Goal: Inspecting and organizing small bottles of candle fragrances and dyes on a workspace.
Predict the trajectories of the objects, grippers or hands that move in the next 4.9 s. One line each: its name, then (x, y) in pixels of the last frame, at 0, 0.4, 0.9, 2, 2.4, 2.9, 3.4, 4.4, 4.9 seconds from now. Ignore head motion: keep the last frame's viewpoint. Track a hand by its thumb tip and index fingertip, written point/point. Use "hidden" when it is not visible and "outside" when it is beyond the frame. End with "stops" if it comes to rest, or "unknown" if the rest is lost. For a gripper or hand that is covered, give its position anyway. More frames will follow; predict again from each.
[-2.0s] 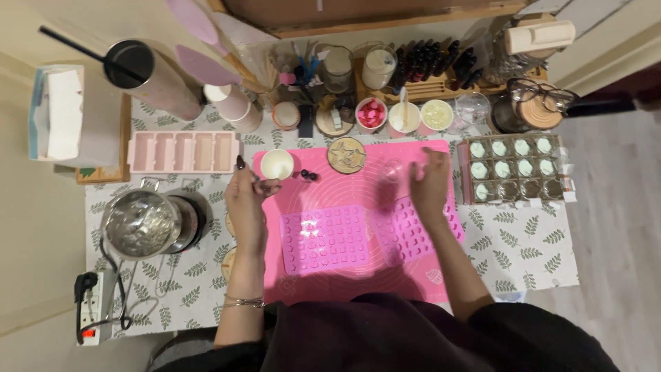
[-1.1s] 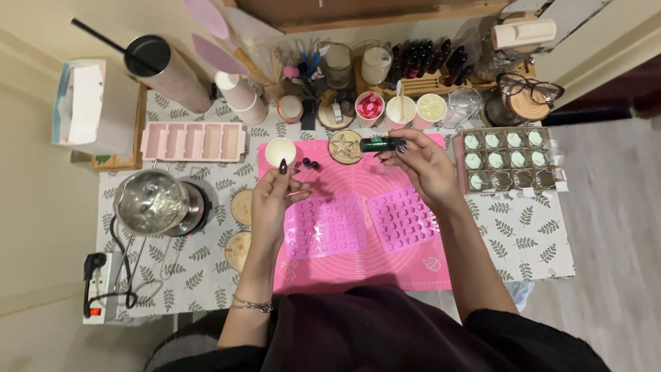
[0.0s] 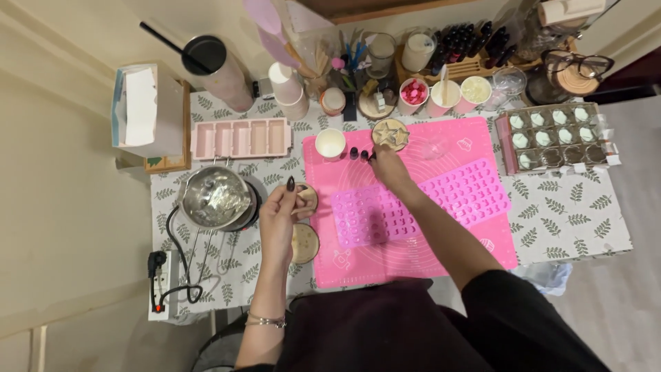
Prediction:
dark teal dye bottle: (365, 155) (395, 133) (444, 98) hidden hidden hidden hidden hidden hidden
bright red dye bottle with pink label: hidden hidden hidden hidden hidden (498, 24) (509, 91) (417, 118) (418, 119)
left hand: (292, 189)/(303, 193) (280, 193)/(283, 182) (307, 164)/(322, 180) (412, 116)/(417, 119) (407, 117)/(413, 124) (386, 111)/(404, 127) (400, 134)/(414, 141) (373, 170)/(373, 182) (380, 174)/(385, 172)
right hand: (372, 159)/(375, 150) (352, 156)/(353, 143) (455, 102)/(455, 92) (452, 28)/(454, 17) (439, 39)/(445, 29) (527, 21)/(519, 8) (542, 83)/(529, 61) (443, 100)/(424, 82) (436, 96)/(422, 88)

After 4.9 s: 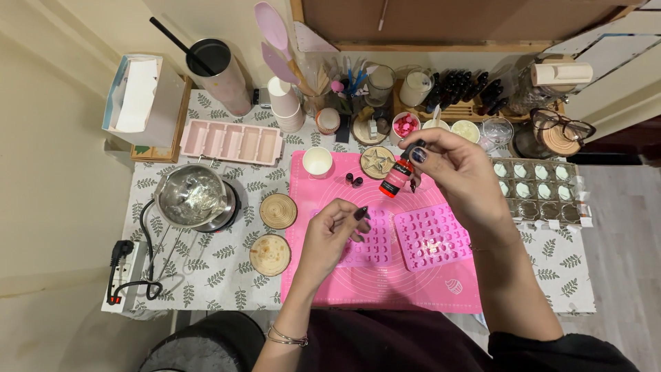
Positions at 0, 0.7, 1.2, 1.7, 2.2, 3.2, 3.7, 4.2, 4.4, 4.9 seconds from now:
bright red dye bottle with pink label: (399, 175) (428, 175) (508, 151) (497, 108) (456, 71) hidden hidden hidden hidden hidden
left hand: (358, 216)/(363, 215) (364, 199)/(363, 227) (437, 177)/(429, 199) (419, 143)/(422, 148) (420, 148)/(424, 148) (425, 152)/(428, 152) (421, 154)/(424, 153) (426, 156)/(428, 156) (424, 157)/(427, 158) (421, 148)/(427, 155)
right hand: (417, 157)/(406, 146) (448, 162)/(438, 153) (533, 135)/(529, 139) (503, 118)/(507, 113) (457, 74)/(458, 63) (455, 69)/(454, 58) (443, 76)/(423, 68) (451, 75)/(443, 69) (479, 73)/(475, 68) (477, 80)/(490, 82)

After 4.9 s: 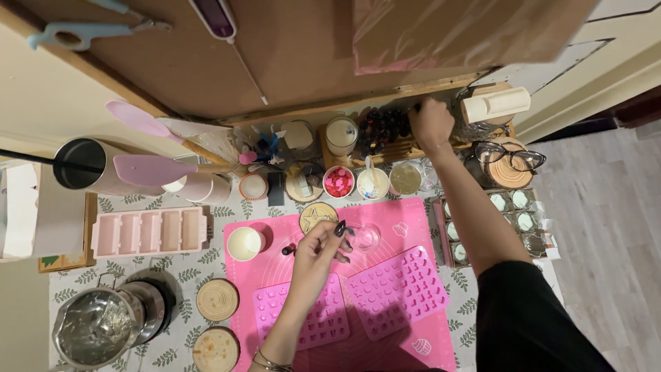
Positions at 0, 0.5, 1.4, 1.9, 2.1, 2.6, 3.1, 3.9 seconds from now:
yellow dye bottle: hidden (408, 156) (381, 230) (317, 275) (301, 286) (317, 271) (297, 268) hidden
left hand: (339, 233)/(349, 237) (348, 219)/(360, 226) (345, 234)/(364, 229) (182, 339)/(198, 302) (179, 359)/(196, 323) outside/(166, 356) outside/(185, 349) (345, 267)/(354, 262)
right hand: (408, 112)/(423, 111) (431, 163)/(429, 151) (412, 224)/(407, 207) (339, 259)/(329, 263) (326, 273)/(320, 276) (323, 271)/(326, 263) (310, 276)/(312, 253) (417, 135)/(418, 125)

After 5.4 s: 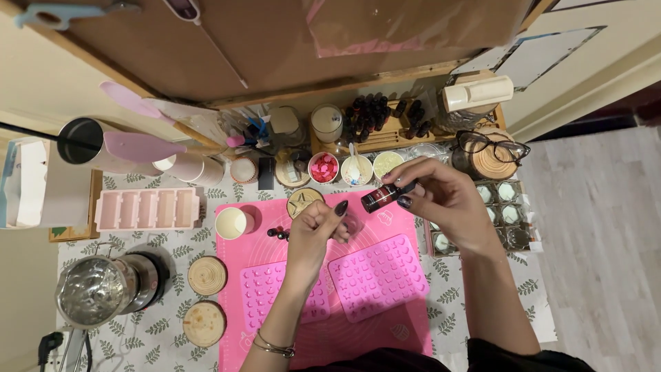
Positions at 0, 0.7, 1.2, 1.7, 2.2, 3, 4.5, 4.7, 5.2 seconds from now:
dark bottle with maroon label: (383, 196) (372, 206) (376, 198) (381, 194) (350, 249) (229, 286) (303, 218) (301, 223) (294, 234)
purple dye bottle: hidden hidden hidden hidden hidden hidden (349, 199) (344, 203) (332, 221)
left hand: (338, 210)/(336, 223) (333, 228)/(335, 235) (304, 215)/(321, 239) (317, 216)/(334, 232) (300, 245)/(307, 237) (211, 276)/(227, 247) (324, 208)/(331, 228) (322, 212)/(324, 234) (308, 222)/(332, 226)
right hand: (412, 206)/(404, 184) (402, 212)/(395, 200) (405, 204)/(395, 184) (405, 197)/(394, 166) (349, 241)/(342, 212) (320, 247)/(324, 233) (374, 188)/(366, 172) (366, 192)/(357, 173) (346, 198)/(342, 192)

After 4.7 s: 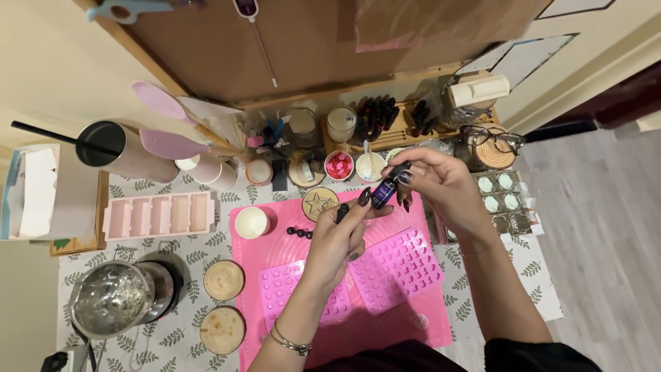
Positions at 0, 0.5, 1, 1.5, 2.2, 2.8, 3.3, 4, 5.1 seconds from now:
dark bottle with maroon label: (342, 214) (335, 226) (261, 285) (189, 343) (240, 306) (275, 259) (289, 251) (345, 231) (278, 314)
purple dye bottle: (385, 191) (374, 210) (330, 262) (308, 255) stops
dark bottle with light blue label: hidden hidden hidden hidden hidden hidden hidden (408, 209) (319, 278)
left hand: (363, 202)/(367, 223) (350, 212)/(373, 215) (310, 270)/(334, 278) (176, 318)/(205, 303) (233, 283)/(249, 303) (263, 239)/(277, 250) (284, 230)/(297, 237) (363, 219)/(371, 215) (310, 305)/(301, 278)
right hand: (406, 179)/(396, 161) (387, 186)/(382, 181) (349, 238)/(337, 231) (315, 252)/(314, 245) (380, 206)/(386, 193) (380, 142)/(374, 133) (439, 128)/(434, 124) (435, 206)/(424, 195) (352, 266)/(340, 247)

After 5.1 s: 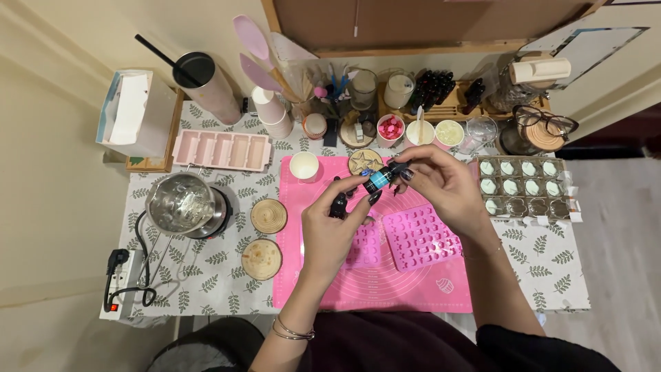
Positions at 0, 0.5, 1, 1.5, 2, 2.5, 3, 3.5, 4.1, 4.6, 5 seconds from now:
green dye bottle: (345, 189) (345, 189) (345, 189) (345, 189) (345, 189) (345, 183) (344, 177) (343, 172) (336, 193) (346, 189) (336, 166)
dark bottle with maroon label: (339, 206) (319, 214) (273, 225) (290, 220) (305, 209) (325, 203) (275, 212) (273, 207) (293, 207) (306, 207) (300, 217)
dark bottle with light blue label: (381, 179) (360, 184) (373, 195) (364, 199) (364, 194) (346, 187) (290, 186) (293, 182) (314, 184) (328, 194) (319, 199)
orange dye bottle: (338, 184) (338, 184) (338, 184) (338, 184) (338, 184) (338, 184) (336, 174) (335, 165) (325, 190) (337, 190) (330, 163)
left hand: (368, 202)/(364, 179) (347, 206)/(340, 185) (296, 216)/(284, 194) (310, 211)/(305, 197) (324, 201)/(324, 194) (346, 201)/(342, 186) (288, 201)/(294, 192) (284, 197)/(292, 191) (306, 197)/(315, 193) (325, 205)/(327, 199) (317, 212)/(319, 205)
right hand: (409, 178)/(401, 161) (385, 181)/(379, 162) (380, 197)/(378, 185) (375, 203)/(378, 184) (364, 199)/(366, 189) (357, 178)/(350, 179) (345, 185)/(341, 178) (344, 163)/(341, 160) (335, 180)/(327, 181) (343, 183)/(338, 178) (336, 165)/(328, 160)

